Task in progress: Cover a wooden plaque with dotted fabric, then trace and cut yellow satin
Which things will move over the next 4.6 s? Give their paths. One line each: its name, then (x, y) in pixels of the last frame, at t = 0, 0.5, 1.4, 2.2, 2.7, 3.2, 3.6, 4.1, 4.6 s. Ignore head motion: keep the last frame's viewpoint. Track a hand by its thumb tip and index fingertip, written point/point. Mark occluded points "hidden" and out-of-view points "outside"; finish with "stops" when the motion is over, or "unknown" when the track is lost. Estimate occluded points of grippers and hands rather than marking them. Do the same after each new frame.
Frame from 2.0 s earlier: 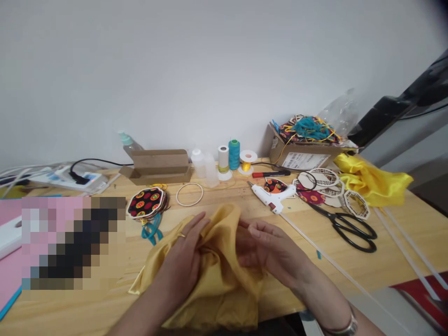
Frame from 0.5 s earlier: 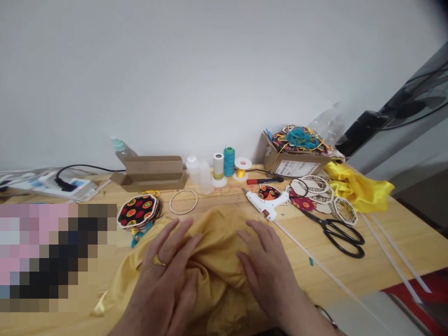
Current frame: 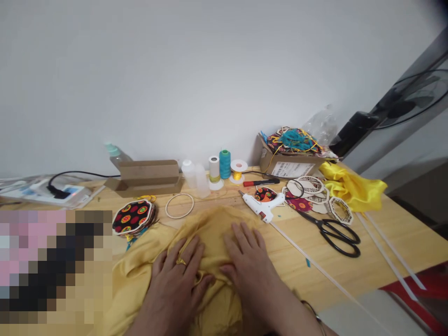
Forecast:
dull gold satin cloth: (196, 271) (188, 256) (183, 253) (181, 257) (182, 257) (181, 261) (180, 269) (180, 264) (176, 264)
plain scalloped wooden plaque: hidden hidden hidden hidden hidden hidden (244, 222) (228, 246) (230, 244)
octagonal openwork wooden frame: (340, 211) (340, 211) (358, 195) (349, 205) stops
left hand: (206, 270)/(205, 246) (216, 275)/(223, 251) (194, 274)/(213, 268) (195, 276)/(215, 268) (195, 277)/(216, 269) (200, 290)/(218, 274) (207, 283)/(215, 282) (208, 284)/(217, 280) (205, 284)/(213, 280)
right hand: (219, 267)/(222, 236) (258, 260)/(247, 239) (346, 202)/(348, 209) (322, 212)/(318, 211) (341, 203)/(333, 199) unknown

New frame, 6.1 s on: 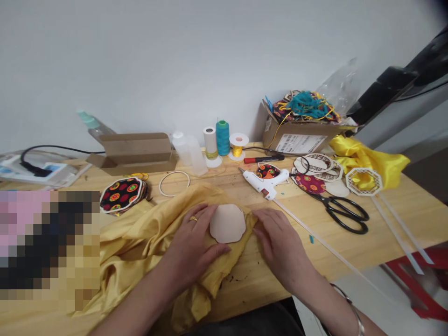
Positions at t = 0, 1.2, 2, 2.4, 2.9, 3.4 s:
plain scalloped wooden plaque: (227, 224) (227, 223) (226, 220) (227, 221) (225, 221) (254, 208)
left hand: (222, 240)/(220, 205) (224, 239)/(219, 206) (212, 237)/(219, 212) (216, 234)/(222, 220) (221, 240)/(218, 210) (215, 236)/(203, 198)
right hand: (261, 225)/(252, 215) (235, 238)/(235, 215) (237, 238)/(235, 216) (238, 236)/(240, 210) (237, 233)/(234, 214) (273, 214)/(268, 224)

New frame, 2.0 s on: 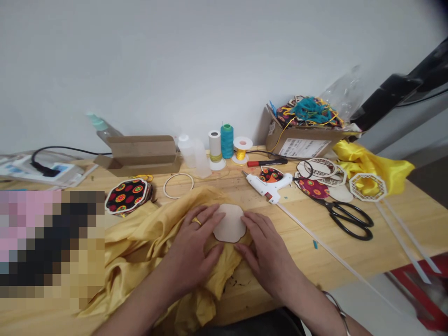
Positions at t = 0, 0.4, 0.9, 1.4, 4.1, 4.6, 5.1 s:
dull gold satin cloth: (171, 250) (172, 249) (173, 255) (173, 255) hidden (364, 158) (364, 158)
bright yellow satin cloth: (375, 167) (375, 167) (375, 167) (375, 167) hidden outside hidden
plain scalloped wooden plaque: (229, 223) (230, 224) (228, 224) (258, 211) (235, 224) stops
left hand: (215, 240)/(223, 215) (219, 237)/(226, 223) (224, 243)/(221, 213) (219, 239)/(208, 201) (219, 258)/(239, 257) (218, 265)/(240, 262) (197, 261)/(215, 217)
right hand: (241, 241)/(239, 220) (242, 240)/(244, 213) (241, 236)/(237, 218) (277, 218)/(272, 228) unknown

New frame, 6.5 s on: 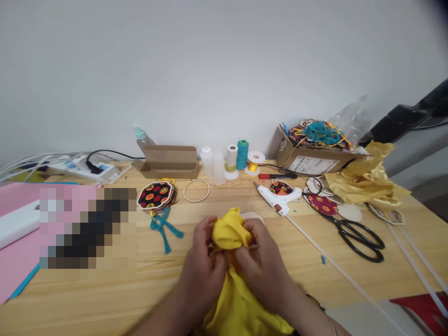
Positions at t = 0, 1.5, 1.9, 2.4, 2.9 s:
bright yellow satin cloth: (237, 280) (238, 279) (245, 280) (245, 282) (239, 271)
left hand: (220, 248)/(217, 219) (220, 256)/(227, 255) (226, 255)/(233, 235) (221, 254)/(230, 255) (201, 217)/(216, 208)
right hand: (239, 241)/(237, 231) (249, 236)/(239, 235) (252, 234)/(244, 220) (262, 223)/(254, 211) (268, 236)/(274, 239)

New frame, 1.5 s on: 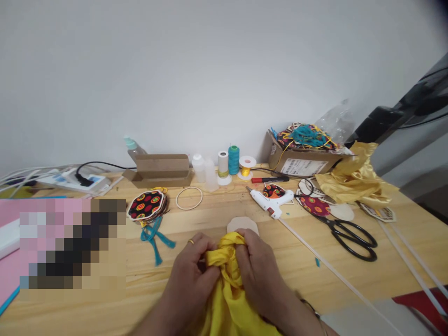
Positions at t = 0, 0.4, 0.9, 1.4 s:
bright yellow satin cloth: (230, 289) (236, 290) (236, 291) (227, 280)
left hand: (212, 266)/(219, 264) (218, 265)/(223, 243) (211, 263)/(220, 264) (189, 226)/(207, 216)
right hand: (241, 243)/(231, 242) (244, 240)/(236, 227) (253, 229)/(245, 217) (256, 242)/(262, 244)

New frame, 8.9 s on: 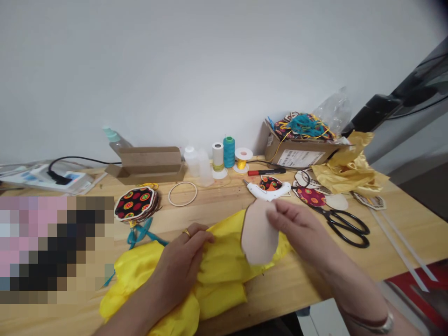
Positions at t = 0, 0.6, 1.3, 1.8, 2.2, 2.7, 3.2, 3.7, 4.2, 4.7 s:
bright yellow satin cloth: (196, 275) (194, 279) (187, 272) (190, 273) (184, 267) (178, 266) (178, 270) (177, 265) (167, 268) (167, 268)
plain scalloped wooden plaque: (260, 232) (262, 229) (252, 235) (249, 238) (243, 242) (246, 243) (247, 243) (244, 242) (236, 243) (242, 245)
left hand: (199, 246)/(214, 244) (215, 266)/(225, 255) (205, 302)/(202, 305) (184, 269)/(201, 264) (199, 275)/(227, 251) (240, 259)/(247, 234) (242, 263)/(249, 238) (237, 261)/(242, 224) (226, 265)/(228, 222) (225, 265)/(225, 221)
right hand: (265, 210)/(267, 224) (265, 216)/(272, 231) (260, 225)/(263, 222) (257, 252)/(256, 238) (269, 236)/(258, 229) (261, 222)/(239, 207) (254, 214)/(248, 216) (254, 252)/(241, 242) (233, 272)/(227, 256) (238, 276)/(234, 257)

